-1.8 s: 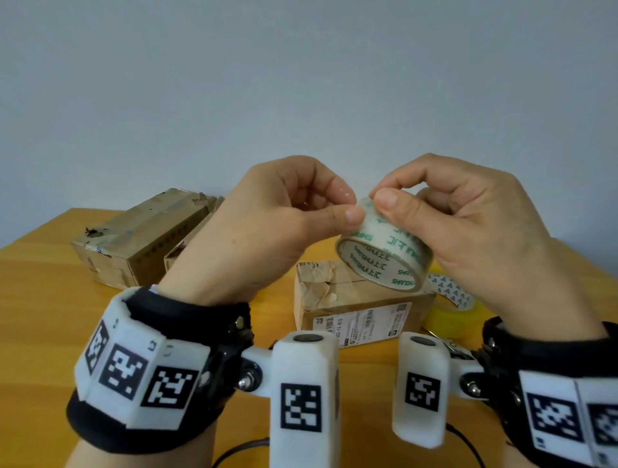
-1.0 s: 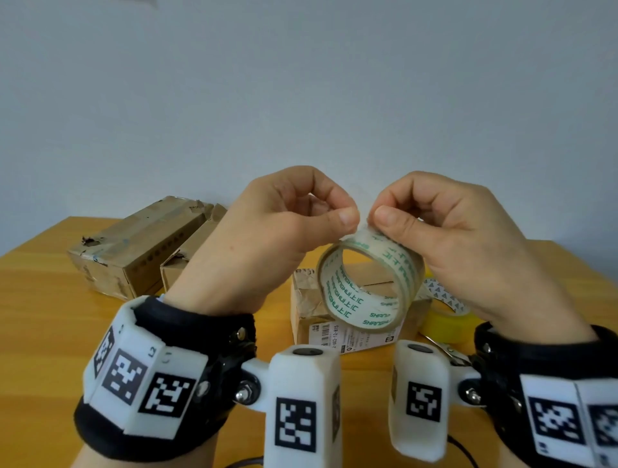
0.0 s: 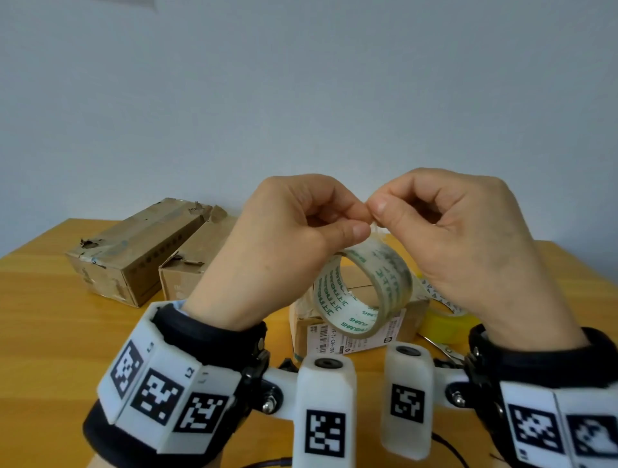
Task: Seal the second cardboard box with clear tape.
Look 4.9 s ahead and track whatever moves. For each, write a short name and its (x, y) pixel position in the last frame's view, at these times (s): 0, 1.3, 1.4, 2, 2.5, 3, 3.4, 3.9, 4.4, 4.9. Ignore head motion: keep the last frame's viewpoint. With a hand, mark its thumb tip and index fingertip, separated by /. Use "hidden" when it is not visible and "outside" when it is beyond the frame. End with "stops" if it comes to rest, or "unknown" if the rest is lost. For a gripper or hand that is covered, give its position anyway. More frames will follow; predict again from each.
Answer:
clear tape roll with green print: (361, 286) (357, 286) (354, 288) (349, 287) (378, 260) (367, 262) (332, 232) (374, 226) (376, 242) (359, 224)
left hand: (371, 226)/(374, 222) (370, 229)/(369, 224) (370, 235)/(370, 228) (348, 231)/(349, 226) (342, 198)/(349, 199) (339, 203)/(328, 196) (299, 176)/(286, 182) (314, 194)/(293, 199) (300, 196)/(299, 198) (270, 228)/(275, 227)
right hand: (372, 198)/(367, 211) (365, 202)/(366, 216) (370, 207)/(367, 221) (416, 172)/(404, 191) (369, 225)/(365, 205) (362, 216)/(363, 198) (340, 260)/(332, 240) (404, 209)/(401, 231) (342, 244)/(365, 224) (372, 213)/(368, 176)

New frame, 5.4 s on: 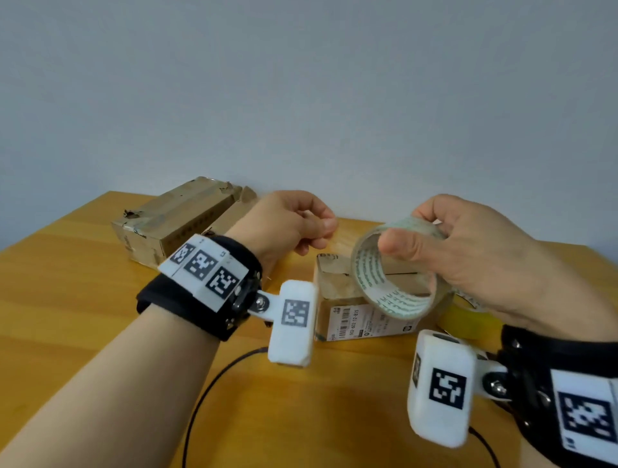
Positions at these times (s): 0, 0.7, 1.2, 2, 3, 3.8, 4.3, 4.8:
clear tape roll with green print: (400, 269) (383, 343) (369, 343) (358, 349) (353, 347) (354, 365) (358, 366) (366, 357)
left hand: (331, 226)/(332, 224) (336, 218)/(331, 221) (344, 230)/(339, 229) (341, 250)/(339, 242) (351, 259)/(342, 275) (307, 311)/(351, 267) (339, 304)/(347, 268) (339, 301)/(346, 269)
right hand: (380, 240)/(399, 238) (367, 261)/(376, 325) (359, 264)/(358, 324) (355, 282)/(348, 327) (353, 301)/(340, 324) (339, 299)/(346, 319) (345, 307)/(343, 331) (353, 302)/(350, 329)

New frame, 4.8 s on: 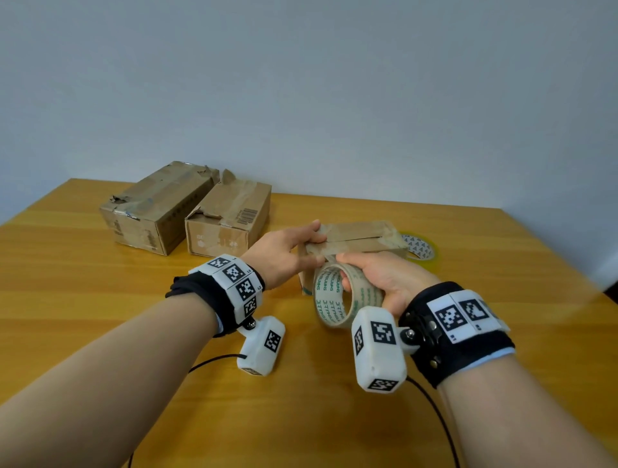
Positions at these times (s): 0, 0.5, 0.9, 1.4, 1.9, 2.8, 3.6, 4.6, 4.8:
clear tape roll with green print: (347, 295) (341, 302) (336, 307) (339, 304) (337, 308) (333, 309) (324, 305) (325, 293) (324, 295)
black-handled scissors: (437, 295) (437, 295) (437, 295) (437, 295) (437, 295) (437, 295) (437, 295) (421, 297) (433, 298)
left hand: (323, 258)/(325, 235) (318, 262)/(326, 233) (312, 265)/(331, 239) (313, 263)/(333, 242) (306, 259)/(327, 242) (331, 255)/(336, 247) (331, 263)/(333, 228) (331, 245)/(304, 256) (342, 263)/(326, 280)
right hand: (335, 257)/(334, 277) (324, 262)/(330, 282) (312, 266)/(316, 285) (319, 264)/(321, 281) (316, 265)/(322, 283) (309, 272)/(319, 288) (309, 293)/(313, 303) (434, 302)/(443, 291) (441, 301)/(448, 304)

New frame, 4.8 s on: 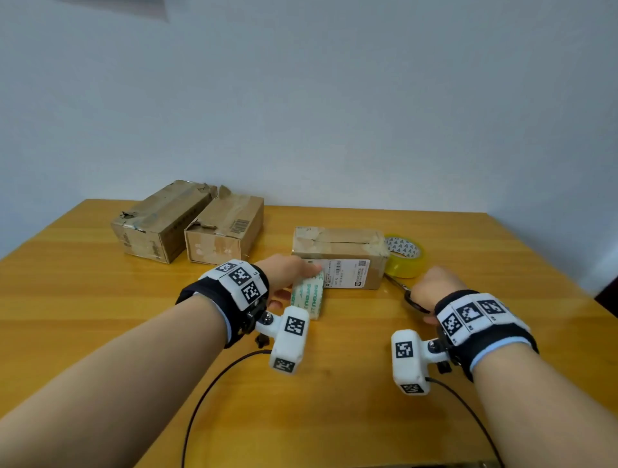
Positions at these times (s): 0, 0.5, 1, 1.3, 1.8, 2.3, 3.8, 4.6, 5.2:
clear tape roll with green print: (307, 293) (299, 279) (298, 282) (298, 282) (296, 283) (298, 285) (291, 286) (287, 290) (264, 288)
black-handled scissors: (408, 294) (425, 307) (320, 214) (305, 226) (307, 226) (332, 230) (348, 258) (338, 261) (335, 278)
left hand: (320, 263)/(309, 280) (315, 264)/(303, 270) (322, 259)/(299, 269) (322, 258)/(300, 266) (308, 266)/(299, 267) (315, 263)/(301, 272) (295, 274)/(292, 278) (293, 279)/(287, 284) (270, 276)/(266, 283)
right hand: (416, 297)/(423, 300) (439, 311)/(441, 314) (321, 228)/(317, 212) (314, 240)/(310, 224) (315, 243)/(315, 225) (323, 244)/(329, 230) (352, 259)/(350, 270) (344, 273)/(341, 275) (341, 299)/(335, 287)

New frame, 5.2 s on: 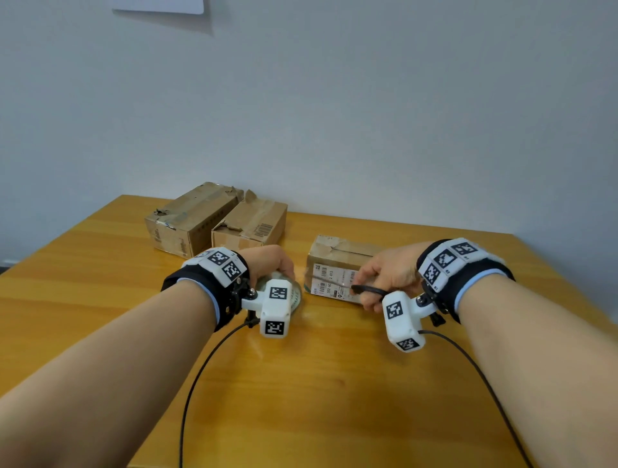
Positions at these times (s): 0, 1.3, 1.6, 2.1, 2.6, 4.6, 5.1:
clear tape roll with green print: (284, 292) (274, 285) (279, 285) (291, 271) (318, 240) (391, 276) (387, 277)
cardboard box with white shipping label: (348, 270) (329, 273) (335, 272) (344, 279) (366, 296) stops
black-handled scissors: (355, 289) (331, 336) stops
left hand: (291, 281)/(286, 287) (279, 268)/(272, 275) (284, 268)/(277, 275) (297, 242)/(298, 250) (315, 208)/(324, 213) (332, 237)/(320, 238) (322, 256)/(320, 264)
right hand: (359, 309)/(353, 297) (317, 266)/(321, 252) (336, 274)/(323, 254) (325, 282)/(352, 254) (344, 198)/(334, 229) (370, 253)/(362, 262) (364, 252)/(368, 266)

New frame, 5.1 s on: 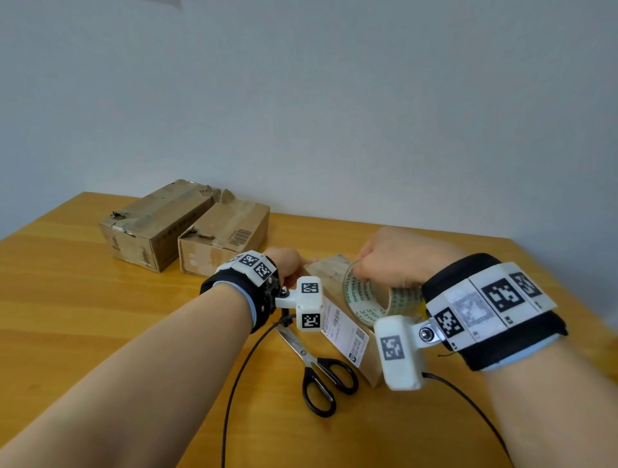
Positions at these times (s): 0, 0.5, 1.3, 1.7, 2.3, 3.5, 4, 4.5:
clear tape roll with green print: (380, 294) (375, 295) (371, 290) (380, 290) (411, 324) (439, 401) (434, 395) (435, 387)
cardboard box with white shipping label: (351, 319) (351, 319) (351, 319) (351, 319) (351, 319) (375, 330) (369, 310) (377, 306)
left hand: (308, 267)/(305, 275) (295, 265)/(293, 264) (336, 300)/(346, 242) (362, 328)/(345, 240) (366, 325)/(352, 245) (367, 316)/(368, 278) (391, 368)/(379, 288) (387, 336)/(378, 289)
right hand: (354, 268)/(359, 284) (353, 271)/(358, 284) (332, 234)/(340, 269) (355, 246)/(353, 262) (380, 281)/(385, 299) (409, 341)/(382, 328) (402, 326)/(390, 310) (413, 319)/(401, 333)

